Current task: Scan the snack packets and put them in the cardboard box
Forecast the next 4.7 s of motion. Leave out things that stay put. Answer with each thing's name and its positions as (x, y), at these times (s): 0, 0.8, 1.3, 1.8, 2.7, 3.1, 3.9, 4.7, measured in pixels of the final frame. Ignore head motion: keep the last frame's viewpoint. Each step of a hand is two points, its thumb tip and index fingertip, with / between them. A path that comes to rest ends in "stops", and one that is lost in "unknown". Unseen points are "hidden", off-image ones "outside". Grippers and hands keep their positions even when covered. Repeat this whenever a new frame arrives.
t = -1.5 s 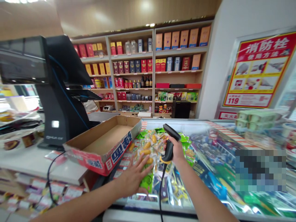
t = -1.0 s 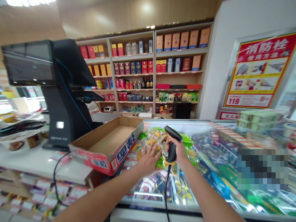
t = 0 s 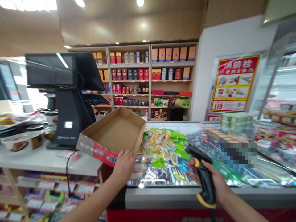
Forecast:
black barcode scanner: (204, 173) (185, 137) (196, 140) (187, 169) (171, 138) (172, 143) (171, 143) (143, 137)
green snack packet: (158, 163) (158, 163) (158, 163) (164, 167) (152, 130) (152, 134) (152, 133) (134, 140)
left hand: (132, 159)/(134, 160) (155, 133)/(152, 132) (162, 143)/(157, 133) (160, 171)/(164, 160) (151, 132)/(149, 132) (152, 136)/(149, 135) (150, 135)/(149, 135) (126, 130)/(125, 123)
right hand: (199, 161)/(196, 162) (182, 133)/(181, 135) (192, 137)/(191, 138) (180, 161)/(181, 165) (170, 136)/(168, 136) (168, 142)/(169, 145) (166, 143)/(168, 146) (139, 136)/(140, 139)

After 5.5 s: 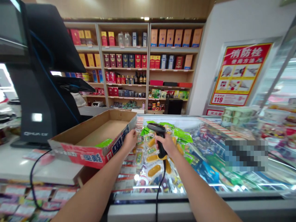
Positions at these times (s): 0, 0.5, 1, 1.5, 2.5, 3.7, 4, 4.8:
black barcode scanner: (160, 137) (158, 140) (158, 141) (146, 136) (159, 137) (156, 141) (155, 141) (125, 129)
small clear-wrapped yellow snack: (138, 138) (139, 132) (140, 133) (124, 116) (82, 141) stops
small clear-wrapped yellow snack: hidden hidden hidden hidden (141, 143) (140, 134) (139, 134) (102, 115)
left hand: (140, 134)/(137, 136) (144, 135)/(141, 128) (144, 136)/(142, 129) (123, 123)/(126, 115) (141, 145)/(139, 146) (144, 137)/(137, 134) (144, 137)/(138, 134) (102, 117)/(102, 114)
right hand: (155, 136)/(156, 139) (153, 140)/(154, 143) (153, 141)/(155, 144) (141, 136)/(143, 140) (154, 135)/(156, 139) (152, 142)/(152, 143) (151, 142)/(153, 144) (120, 129)/(121, 128)

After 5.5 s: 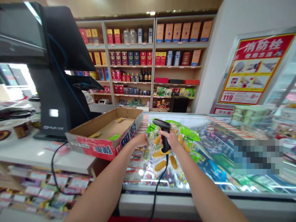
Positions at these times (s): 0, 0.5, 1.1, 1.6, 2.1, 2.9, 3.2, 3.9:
black barcode scanner: (164, 133) (163, 136) (161, 139) (161, 138) (148, 126) (163, 130) (165, 134) (161, 140)
small clear-wrapped yellow snack: (147, 142) (141, 132) (141, 132) (142, 132) (125, 108) (104, 128) stops
left hand: (147, 145)/(146, 145) (144, 128)/(143, 129) (143, 130)/(142, 130) (144, 127)/(143, 131) (123, 104)/(121, 109) unknown
right hand: (159, 132)/(161, 135) (159, 135)/(158, 134) (157, 140)/(156, 140) (157, 139)/(157, 142) (142, 127)/(144, 130) (158, 128)/(159, 130) (160, 132)/(162, 136) (156, 139)/(156, 139)

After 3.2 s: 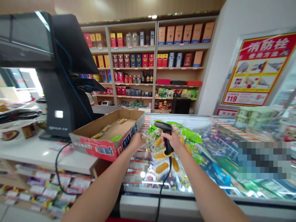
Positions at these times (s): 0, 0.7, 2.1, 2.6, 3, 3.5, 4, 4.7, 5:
black barcode scanner: (166, 136) (162, 141) (136, 128) (166, 132) (166, 137) (165, 138) (164, 139) (165, 137) (151, 129)
small clear-wrapped yellow snack: hidden (144, 133) (112, 113) (106, 138) stops
small clear-wrapped yellow snack: hidden hidden hidden hidden (148, 139) (147, 132) (147, 131) (147, 126) (122, 111)
right hand: (161, 133)/(163, 137) (158, 140)/(158, 140) (129, 128)/(132, 130) (160, 130)/(162, 133) (161, 135)/(162, 138) (159, 137)/(161, 139) (159, 137)/(160, 140) (158, 136)/(159, 136) (145, 129)/(147, 131)

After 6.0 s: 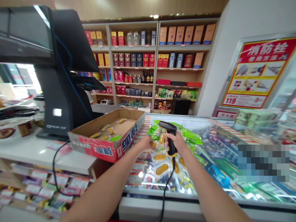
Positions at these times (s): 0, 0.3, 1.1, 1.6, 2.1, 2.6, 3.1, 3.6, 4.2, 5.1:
black barcode scanner: (170, 136) (170, 137) (167, 140) (167, 140) (167, 138) (137, 128) (163, 130) (171, 136) (167, 138) (167, 140)
small clear-wrapped yellow snack: (154, 145) (149, 139) (148, 130) (148, 129) (148, 127) (112, 112) (103, 134) stops
small clear-wrapped yellow snack: hidden hidden hidden hidden hidden hidden hidden (156, 136) (149, 125) (148, 129)
left hand: (155, 150)/(152, 147) (154, 135)/(151, 137) (154, 133)/(148, 128) (154, 134)/(148, 128) (152, 131)/(150, 125) (111, 116)/(110, 110) (145, 124)/(147, 121) (159, 133)/(156, 133) (148, 129)/(145, 128) (150, 124)/(147, 126)
right hand: (165, 134)/(166, 137) (164, 135)/(164, 135) (162, 139)/(162, 140) (162, 139)/(163, 142) (162, 137)/(162, 138) (131, 127)/(135, 131) (158, 128)/(159, 130) (166, 134)/(167, 138) (163, 136)/(163, 138) (161, 140)/(164, 142)

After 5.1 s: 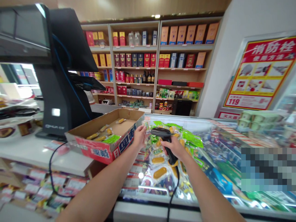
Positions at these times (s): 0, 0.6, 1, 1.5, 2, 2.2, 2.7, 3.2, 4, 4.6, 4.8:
black barcode scanner: (166, 142) (166, 144) (166, 142) (135, 132) (169, 133) (173, 136) (174, 136) (170, 139) (170, 141) (169, 140) (168, 137)
small clear-wrapped yellow snack: (147, 130) (147, 128) (147, 123) (125, 130) (97, 139) stops
green snack packet: hidden hidden hidden hidden (156, 131) (156, 131) (157, 131) (154, 134) (149, 130) (150, 130) (148, 124)
left hand: (149, 125)/(146, 127) (148, 124)/(145, 124) (150, 123)/(147, 123) (104, 112)/(107, 105) (150, 126)/(151, 124) (153, 131)/(153, 125) (154, 129)/(156, 129) (149, 133)/(148, 132) (144, 129)/(142, 129) (144, 129)/(144, 128) (140, 123)/(140, 122)
right hand: (160, 142)/(163, 144) (161, 144)/(164, 149) (160, 140)/(161, 141) (129, 131)/(132, 135) (162, 131)/(165, 135) (168, 133)/(169, 138) (168, 134)/(169, 137) (165, 136)/(166, 141) (163, 138)/(166, 142) (163, 138)/(165, 141) (162, 135)/(162, 136)

